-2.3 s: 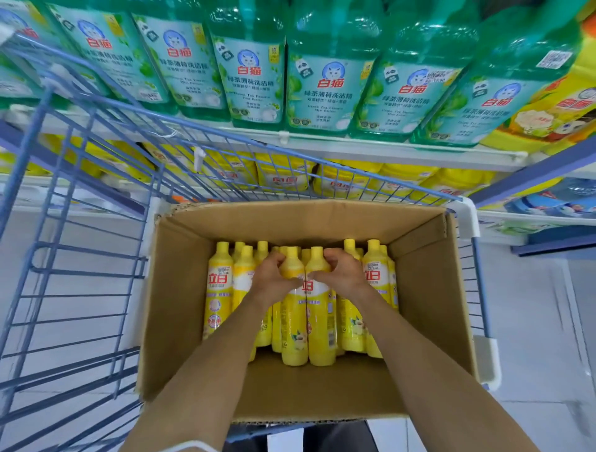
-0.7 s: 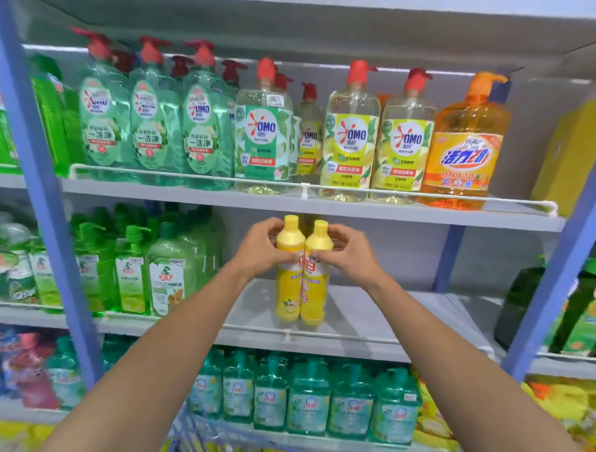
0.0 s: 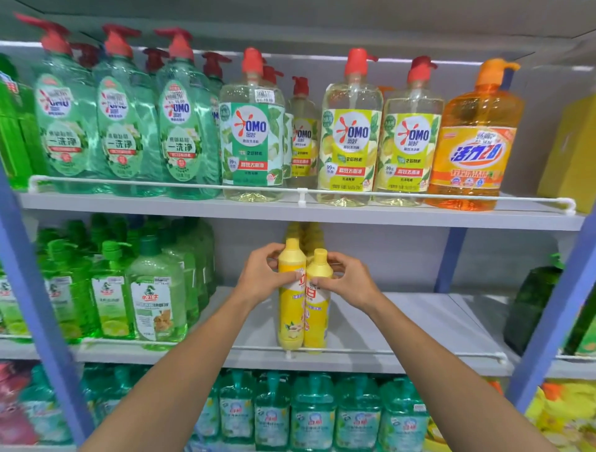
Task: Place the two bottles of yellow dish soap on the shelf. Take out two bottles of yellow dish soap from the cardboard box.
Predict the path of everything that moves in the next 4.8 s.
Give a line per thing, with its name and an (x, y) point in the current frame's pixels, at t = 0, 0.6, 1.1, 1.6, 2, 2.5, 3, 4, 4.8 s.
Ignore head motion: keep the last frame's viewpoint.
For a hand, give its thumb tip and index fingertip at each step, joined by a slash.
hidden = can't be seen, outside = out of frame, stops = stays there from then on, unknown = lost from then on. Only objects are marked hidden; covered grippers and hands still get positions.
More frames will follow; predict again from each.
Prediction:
left hand: (300, 276)/(290, 253) (304, 291)/(288, 264) (302, 298)/(287, 278) (297, 317)/(288, 291) (297, 320)/(284, 297) (296, 325)/(284, 301) (296, 325)/(283, 302) outside/(276, 396) outside
right hand: (312, 283)/(319, 259) (312, 281)/(327, 262) (315, 292)/(327, 278) (316, 306)/(324, 287) (311, 313)/(323, 292) (307, 323)/(320, 303) (306, 323)/(318, 303) (322, 450)/(328, 390) outside

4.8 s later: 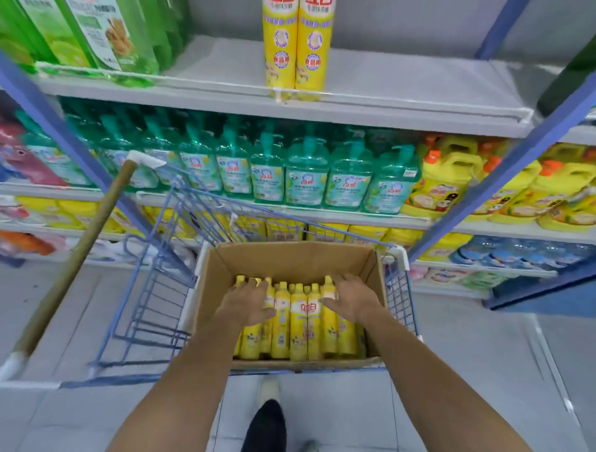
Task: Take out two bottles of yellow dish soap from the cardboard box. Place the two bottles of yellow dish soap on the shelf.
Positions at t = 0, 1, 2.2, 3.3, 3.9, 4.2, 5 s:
yellow dish soap bottle: (251, 336) (262, 288) (384, 5) outside outside outside outside
yellow dish soap bottle: (346, 332) (329, 280) (446, 42) outside outside outside outside
left hand: (275, 306)/(263, 279) (266, 297)/(259, 283) (386, 21)/outside (403, 32)/(383, 3) (395, 57)/(377, 25) (390, 64)/(373, 36) (384, 53)/(368, 39)
right hand: (325, 296)/(336, 276) (330, 297)/(343, 289) (399, 70)/(420, 50) (414, 35)/(436, 14) (407, 57)/(429, 26) (399, 64)/(423, 33) (383, 61)/(400, 46)

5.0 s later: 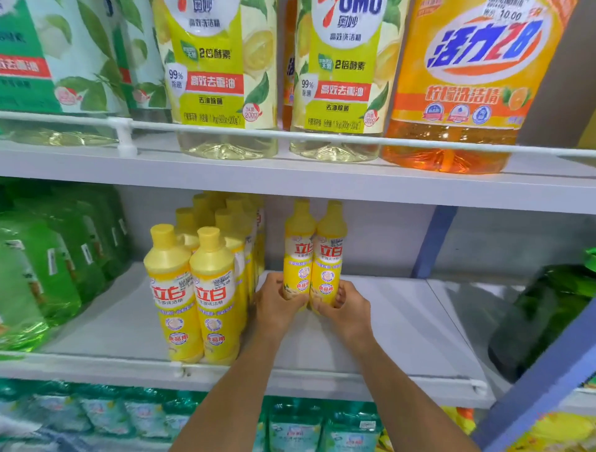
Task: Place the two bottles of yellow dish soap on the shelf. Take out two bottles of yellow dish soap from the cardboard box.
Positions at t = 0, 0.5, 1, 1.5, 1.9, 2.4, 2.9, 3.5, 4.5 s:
yellow dish soap bottle: (298, 253) (298, 239) (298, 236) (298, 234) (298, 235) (300, 222) stops
yellow dish soap bottle: (327, 255) (324, 240) (324, 237) (324, 236) (324, 236) (327, 223) stops
left hand: (310, 296)/(293, 282) (304, 279)/(293, 270) (305, 275)/(296, 264) (303, 275)/(295, 264) (303, 286)/(285, 270) (303, 365)/(280, 327) outside outside outside
right hand: (311, 303)/(328, 286) (310, 285)/(324, 274) (309, 282)/(322, 268) (308, 281)/(322, 268) (313, 284)/(326, 272) (306, 366)/(331, 325) outside outside outside

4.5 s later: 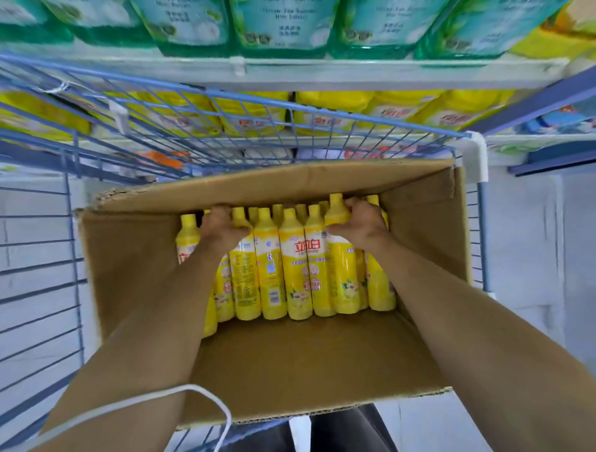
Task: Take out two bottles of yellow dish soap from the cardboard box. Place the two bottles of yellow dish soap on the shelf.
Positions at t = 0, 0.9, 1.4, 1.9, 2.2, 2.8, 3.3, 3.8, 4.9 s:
yellow dish soap bottle: (244, 266) (263, 303) hidden hidden hidden hidden hidden hidden hidden
yellow dish soap bottle: (342, 256) (357, 250) hidden hidden hidden hidden hidden hidden hidden
left hand: (251, 231)/(236, 219) (281, 242)/(267, 206) unknown
right hand: (325, 229)/(343, 210) (340, 245)/(355, 209) unknown

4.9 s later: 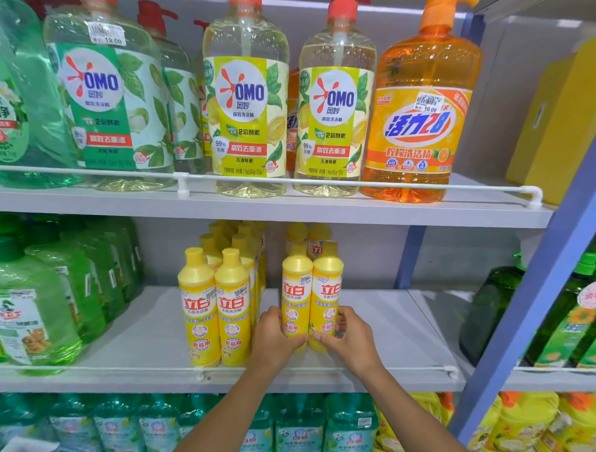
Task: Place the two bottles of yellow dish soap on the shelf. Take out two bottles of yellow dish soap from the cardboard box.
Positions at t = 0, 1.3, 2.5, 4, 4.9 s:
yellow dish soap bottle: (296, 295) (295, 272) (294, 268) (301, 251) (301, 251)
yellow dish soap bottle: (325, 295) (320, 274) (319, 269) (326, 252) (326, 252)
left hand: (311, 336)/(290, 320) (305, 301)/(292, 289) (303, 308)/(291, 295) outside outside
right hand: (311, 333)/(327, 314) (313, 307)/(322, 290) (312, 304)/(321, 290) outside outside

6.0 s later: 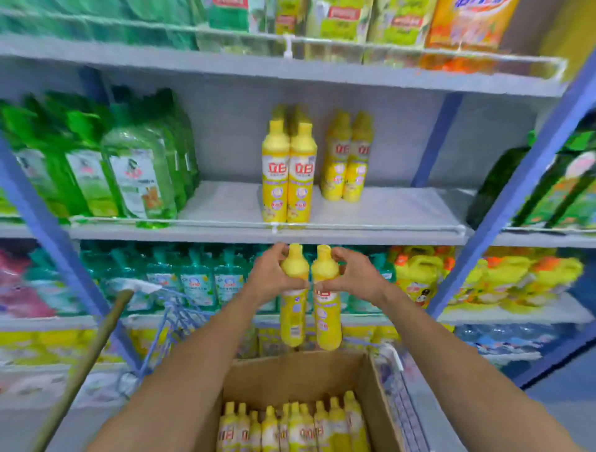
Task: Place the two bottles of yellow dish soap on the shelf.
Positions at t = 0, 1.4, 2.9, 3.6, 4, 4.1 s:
yellow dish soap bottle: (293, 295) (361, 172) (358, 173) stops
yellow dish soap bottle: (327, 297) (389, 170) (383, 172) stops
left hand: (311, 285)/(294, 253) (370, 164)/(353, 143) (366, 191)/(349, 172) (366, 193)/(352, 175) (361, 193)/(348, 180) (362, 192)/(348, 179)
right hand: (317, 287)/(325, 263) (374, 168)/(376, 146) (369, 183)/(377, 169) (369, 181)/(379, 167) (368, 183)/(378, 172) (368, 185)/(379, 176)

